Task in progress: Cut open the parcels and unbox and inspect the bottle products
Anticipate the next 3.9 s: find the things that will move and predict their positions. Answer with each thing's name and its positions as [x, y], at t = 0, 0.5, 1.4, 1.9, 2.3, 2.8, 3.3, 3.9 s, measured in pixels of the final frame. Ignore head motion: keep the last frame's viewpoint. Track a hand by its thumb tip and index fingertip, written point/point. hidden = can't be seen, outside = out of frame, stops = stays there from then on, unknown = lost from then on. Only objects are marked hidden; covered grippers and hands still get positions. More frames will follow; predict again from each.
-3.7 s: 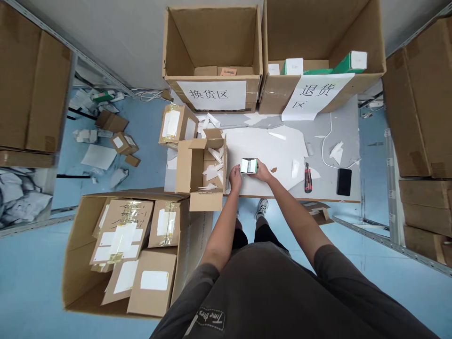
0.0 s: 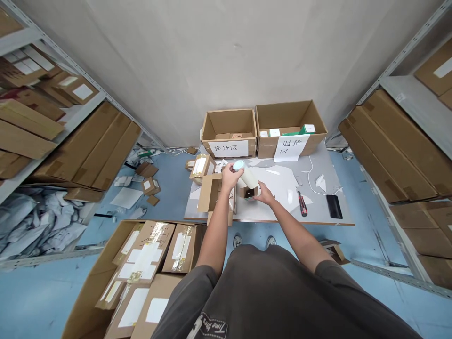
green and white product box: [250, 193] [248, 195] [243, 199] [243, 198] [241, 195] [242, 199] [244, 193] [244, 193]
cream bottle with light blue cap: [246, 174] [243, 175] [236, 177] stops
left hand: [243, 169]/[238, 165] [242, 169]/[237, 165] [236, 172]/[231, 168] stops
right hand: [253, 197]/[255, 181] [253, 201]/[252, 188] [246, 205]/[245, 190] [245, 203]/[244, 192] [244, 200]/[244, 194] [245, 204]/[245, 189] [248, 197]/[247, 186] [249, 197]/[248, 190]

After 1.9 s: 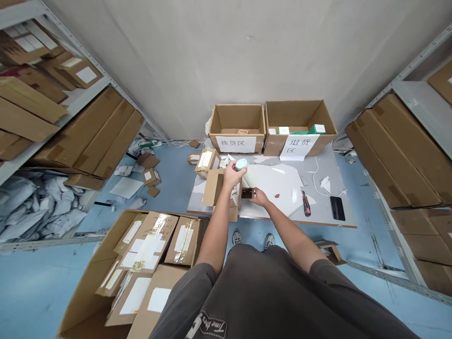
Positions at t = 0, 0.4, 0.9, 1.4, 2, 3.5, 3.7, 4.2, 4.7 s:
cream bottle with light blue cap: [245, 172] [247, 175] [245, 175] [247, 174] [247, 174] [255, 175] [261, 172] [269, 164] [263, 168]
left hand: [246, 168]/[240, 163] [245, 170]/[240, 165] [245, 169]/[239, 164] [246, 170]/[240, 164] [245, 169]/[240, 164] [252, 168]/[249, 161] [262, 164]/[259, 157] [274, 170]/[268, 154] [265, 171]/[261, 154]
right hand: [250, 199]/[249, 188] [249, 197]/[249, 190] [250, 201]/[250, 186] [253, 194]/[253, 183] [254, 194]/[253, 187] [257, 192]/[261, 173] [260, 188]/[261, 173] [262, 180]/[272, 170] [262, 186]/[267, 174]

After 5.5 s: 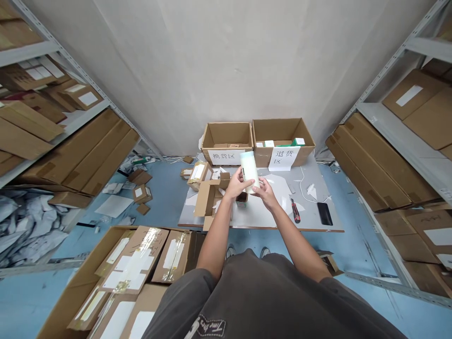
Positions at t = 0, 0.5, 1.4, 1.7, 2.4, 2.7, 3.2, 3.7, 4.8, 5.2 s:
cream bottle with light blue cap: [250, 172] [250, 171] [244, 176] [245, 175] [243, 177] [244, 175] [243, 174] [242, 175] [241, 181] [241, 181]
left hand: [256, 181]/[249, 166] [257, 181]/[243, 162] [255, 181]/[246, 164] [256, 183]/[239, 161] [254, 182]/[241, 159] [255, 183]/[242, 158] [253, 181]/[243, 156] [251, 182]/[239, 156] [243, 183]/[243, 172] [244, 189]/[244, 178]
right hand: [252, 188]/[255, 179] [248, 189]/[256, 180] [250, 191]/[253, 174] [247, 192]/[256, 173] [246, 194]/[256, 171] [247, 191]/[252, 176] [245, 194]/[250, 177] [244, 194]/[249, 179] [246, 209]/[254, 190] [243, 206]/[246, 191]

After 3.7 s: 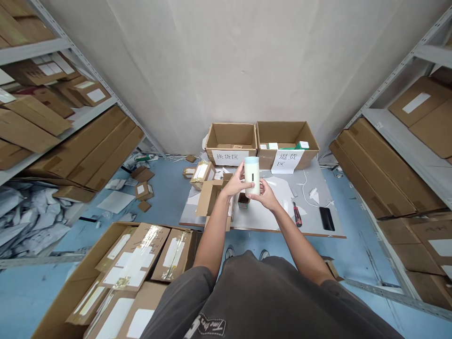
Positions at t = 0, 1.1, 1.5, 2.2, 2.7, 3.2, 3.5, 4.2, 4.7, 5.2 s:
green and white product box: [244, 199] [244, 199] [247, 197] [248, 193] [248, 193] [249, 193] [258, 195] stops
cream bottle with light blue cap: [252, 176] [247, 182] [247, 182] [248, 186] [247, 187] [254, 190] [254, 190] hidden hidden hidden
left hand: [255, 184]/[244, 158] [247, 184]/[247, 173] [247, 190]/[248, 179] [247, 198]/[249, 191] [246, 202]/[248, 192] [244, 203]/[244, 190] [250, 199]/[249, 193] [258, 202]/[254, 196] [257, 202]/[258, 196] [256, 207]/[258, 203]
right hand: [248, 196]/[253, 180] [248, 210]/[256, 192] [245, 208]/[248, 192] [246, 204]/[248, 194] [247, 204]/[249, 194] [248, 206]/[249, 196] [257, 207]/[258, 197] [261, 207]/[260, 201] stops

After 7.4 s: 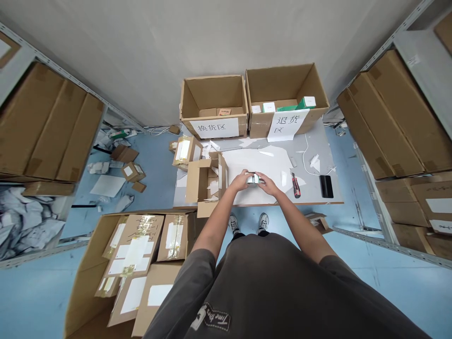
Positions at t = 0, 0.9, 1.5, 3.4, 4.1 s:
green and white product box: [253, 180] [253, 179] [252, 181] [256, 154] [251, 156]
left hand: [248, 186]/[254, 176] [248, 180]/[251, 171] [250, 188]/[250, 174] [250, 178]/[246, 157] [247, 180]/[240, 158]
right hand: [258, 184]/[254, 172] [256, 184]/[256, 174] [254, 188]/[252, 176] [253, 164]/[255, 153] [246, 168]/[248, 152]

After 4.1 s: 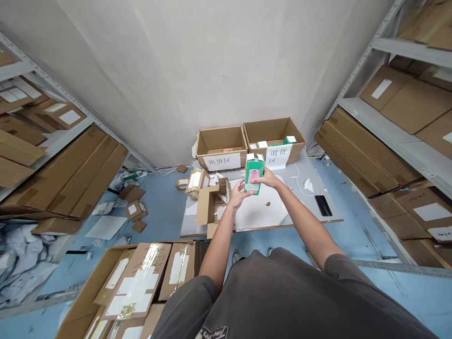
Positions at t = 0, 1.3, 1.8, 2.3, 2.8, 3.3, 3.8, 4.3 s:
green and white product box: [254, 174] [276, 128] [275, 121] [270, 129] [264, 137] hidden hidden hidden
left hand: [253, 192]/[246, 178] [278, 127]/[275, 117] [277, 120]/[274, 114] unknown
right hand: [252, 181]/[252, 170] [273, 133]/[274, 124] [274, 125]/[273, 117] [276, 128]/[277, 113] [271, 131]/[272, 115] [244, 150]/[243, 133] [220, 200]/[217, 182] [232, 227]/[229, 210]

